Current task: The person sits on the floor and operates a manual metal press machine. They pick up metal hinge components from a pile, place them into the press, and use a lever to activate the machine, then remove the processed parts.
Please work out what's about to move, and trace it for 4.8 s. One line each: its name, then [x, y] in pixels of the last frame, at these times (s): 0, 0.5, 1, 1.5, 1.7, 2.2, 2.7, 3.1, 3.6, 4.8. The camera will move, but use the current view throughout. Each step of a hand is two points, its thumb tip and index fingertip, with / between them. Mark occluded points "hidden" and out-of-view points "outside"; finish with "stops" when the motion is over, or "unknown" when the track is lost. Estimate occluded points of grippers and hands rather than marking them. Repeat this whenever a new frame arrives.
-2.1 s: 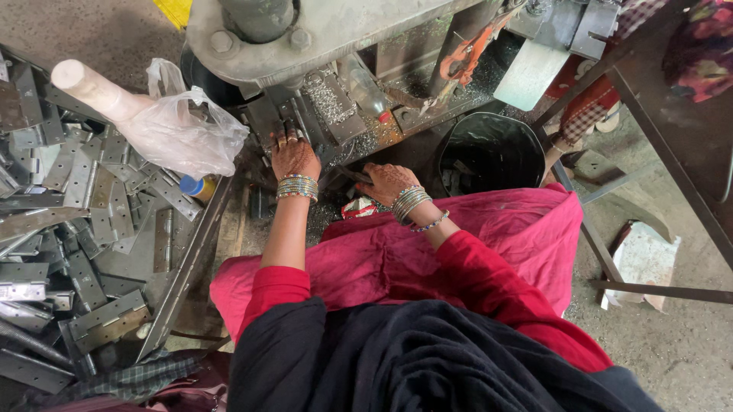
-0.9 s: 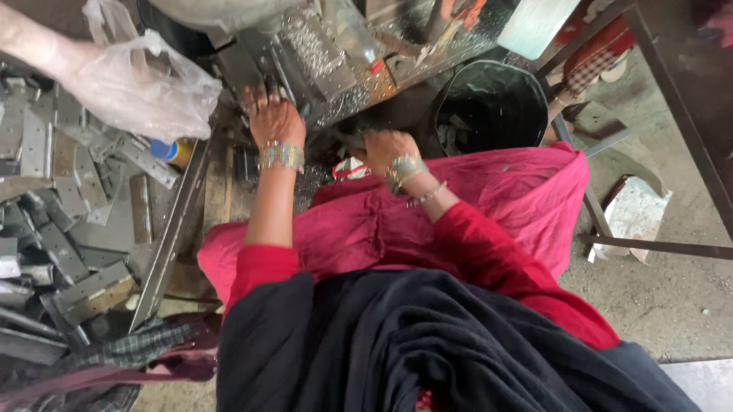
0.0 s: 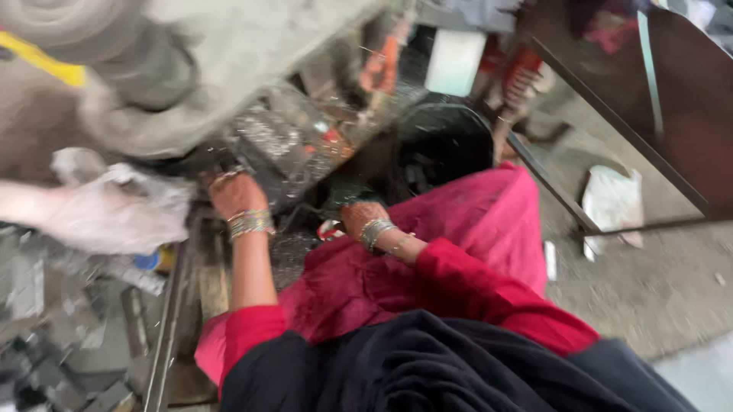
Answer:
steel hinge: [227, 164] [222, 167] [218, 163] [201, 164] [207, 176] [139, 305] hidden hidden hidden hidden
left hand: [247, 176]/[244, 176] [238, 175]/[234, 172] [236, 178]/[233, 177] [229, 165]/[225, 163] [233, 189]/[225, 172] [153, 307]/[120, 312] [135, 319]/[121, 318] [78, 336]/[26, 351] [144, 333]/[133, 335] [131, 325]/[118, 330]
right hand: [335, 226]/[348, 220] [335, 234]/[346, 224] [322, 225]/[333, 215] [333, 232]/[343, 225] [334, 238]/[342, 226] [337, 228]/[345, 218] [339, 230]/[346, 222] [342, 230]/[345, 221] [341, 231]/[342, 224] [349, 229]/[350, 218]

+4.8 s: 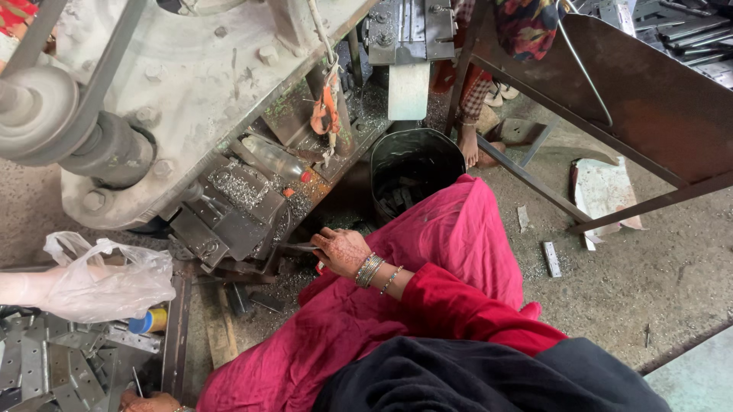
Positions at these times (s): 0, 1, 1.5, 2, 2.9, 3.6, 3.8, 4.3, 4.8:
bent metal press lever: [299, 246] [287, 258] [288, 260] [287, 254] [278, 256] [287, 252] [282, 245] [284, 246] [274, 247]
steel hinge: hidden hidden hidden hidden [168, 288] [224, 245] [212, 238] stops
left hand: [131, 390]/[120, 397] outside outside outside [178, 316]/[170, 290] [251, 253]/[236, 239] [239, 246]/[229, 241] [242, 248]/[234, 249] [240, 252]/[237, 255]
right hand: [316, 254]/[316, 243] [308, 262]/[308, 253] [308, 261]/[308, 251] [308, 256]/[310, 247] [299, 256]/[301, 250] [305, 256]/[309, 244] [303, 250]/[308, 237] [304, 256]/[317, 241] [291, 257]/[306, 244]

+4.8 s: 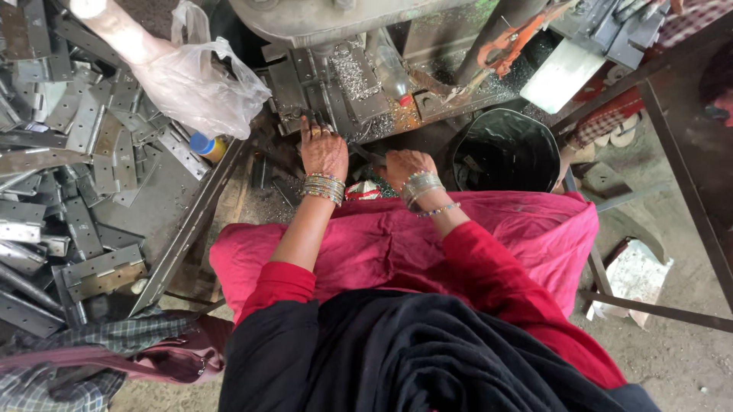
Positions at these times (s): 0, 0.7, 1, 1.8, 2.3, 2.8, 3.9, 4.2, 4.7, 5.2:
bent metal press lever: [368, 154] [369, 152] [370, 150] [369, 151] [380, 163] [382, 160] [375, 164] [390, 186] [382, 170] [384, 181]
steel hinge: [318, 112] [318, 102] [317, 93] [313, 101] [315, 98] [317, 96] [307, 81] [309, 83] [335, 136] [330, 108]
left hand: [338, 138]/[331, 139] [332, 124]/[329, 127] [331, 117]/[327, 119] [330, 116]/[323, 119] [332, 115]/[324, 119] [330, 112]/[326, 113] [321, 91]/[315, 89] [323, 92]/[320, 91] [341, 166]/[339, 149] [348, 118]/[342, 120]
right hand: [378, 173]/[394, 171] [375, 164]/[395, 158] [375, 159]/[396, 153] [373, 153]/[389, 145] [384, 177]/[403, 173] [385, 174]/[402, 177] [395, 174]/[400, 172] [392, 197]/[408, 196] [377, 176]/[392, 167] [391, 197]/[402, 185]

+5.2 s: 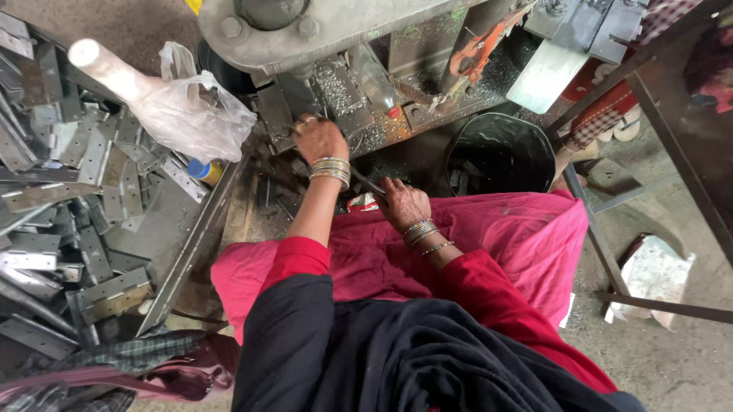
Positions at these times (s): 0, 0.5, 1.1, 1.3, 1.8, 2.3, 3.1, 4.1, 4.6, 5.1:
bent metal press lever: [366, 182] [359, 174] [357, 162] [368, 174] [366, 174] [363, 172] [364, 169] [364, 167] [364, 170] [364, 178]
steel hinge: [309, 117] [306, 127] [301, 121] [300, 117] [296, 115] [289, 107] [287, 104] [275, 81] [273, 87] [183, 187]
left hand: [327, 125]/[322, 127] [323, 148]/[315, 138] [318, 145]/[310, 132] [317, 144]/[309, 132] [313, 141]/[309, 133] [312, 122]/[307, 122] [302, 119]/[299, 118] [291, 105]/[291, 111] [299, 105]/[293, 97] [203, 197]/[180, 191]
right hand: [374, 197]/[384, 185] [368, 191]/[379, 177] [361, 176]/[375, 164] [371, 189]/[392, 181] [385, 182]/[389, 179] [379, 179]/[384, 174] [368, 182]/[386, 181] [368, 185]/[385, 179] [369, 189]/[384, 183] [378, 194]/[382, 183]

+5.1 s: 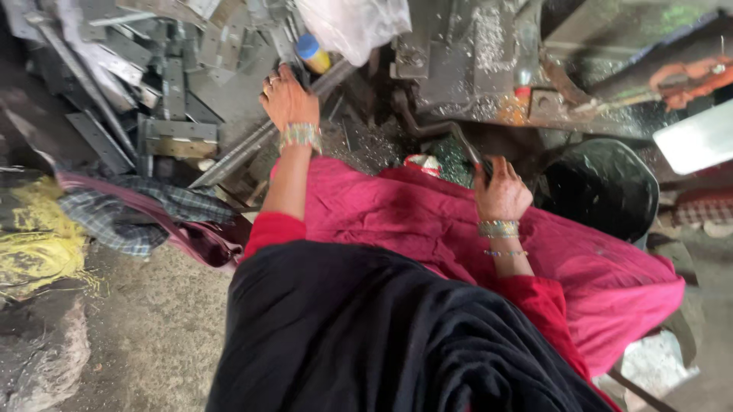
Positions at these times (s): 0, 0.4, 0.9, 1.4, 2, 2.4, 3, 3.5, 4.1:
bent metal press lever: [467, 147] [465, 158] [469, 163] [473, 169] [473, 169] [473, 169] [469, 164] [469, 145] [469, 144]
shiny steel hinge: [282, 44] [273, 67] [253, 107] [407, 194] [436, 200] [447, 192] [455, 106] [452, 75] [442, 55]
left hand: [304, 91]/[286, 74] [281, 93]/[267, 86] [247, 126]/[227, 118] [384, 187]/[401, 174] [430, 192]/[436, 172] [436, 200]/[434, 160] [438, 136]/[443, 125] [447, 104]/[448, 87] [445, 82]/[441, 64]
right hand: [479, 169]/[489, 159] [476, 177]/[486, 171] [479, 185]/[489, 178] [435, 207]/[424, 205] [445, 213]/[435, 212] [451, 209]/[443, 200] [484, 191]/[503, 167] [490, 167]/[493, 162] [473, 164]/[485, 161]

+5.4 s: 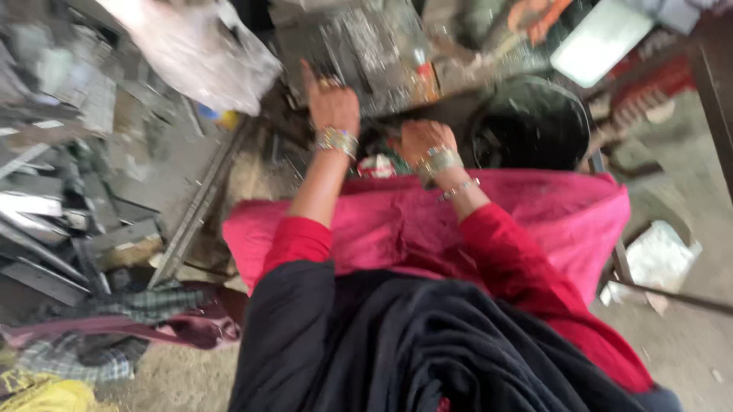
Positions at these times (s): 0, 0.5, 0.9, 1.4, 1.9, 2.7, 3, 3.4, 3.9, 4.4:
bent metal press lever: [387, 132] [383, 129] [391, 140] [383, 130] [392, 142] [379, 120] [378, 130] [381, 132] [383, 109] [396, 112]
shiny steel hinge: [331, 66] [327, 57] [322, 45] [311, 35] [302, 35] [326, 73] [327, 79] [323, 78] [326, 63] [335, 92]
left hand: [343, 94]/[339, 100] [344, 78]/[335, 74] [336, 60]/[330, 59] [324, 51]/[318, 50] [318, 52]/[314, 51] [341, 100]/[333, 102] [340, 100]/[333, 101] [340, 102]/[336, 92] [344, 87]/[344, 68] [350, 121]/[347, 116]
right hand: [394, 147]/[413, 146] [392, 149]/[416, 149] [401, 147]/[418, 149] [396, 139]/[408, 131] [399, 160]/[416, 160] [380, 133]/[404, 131] [390, 153]/[409, 149] [390, 144]/[409, 135] [387, 107]/[401, 104] [397, 109]/[411, 114]

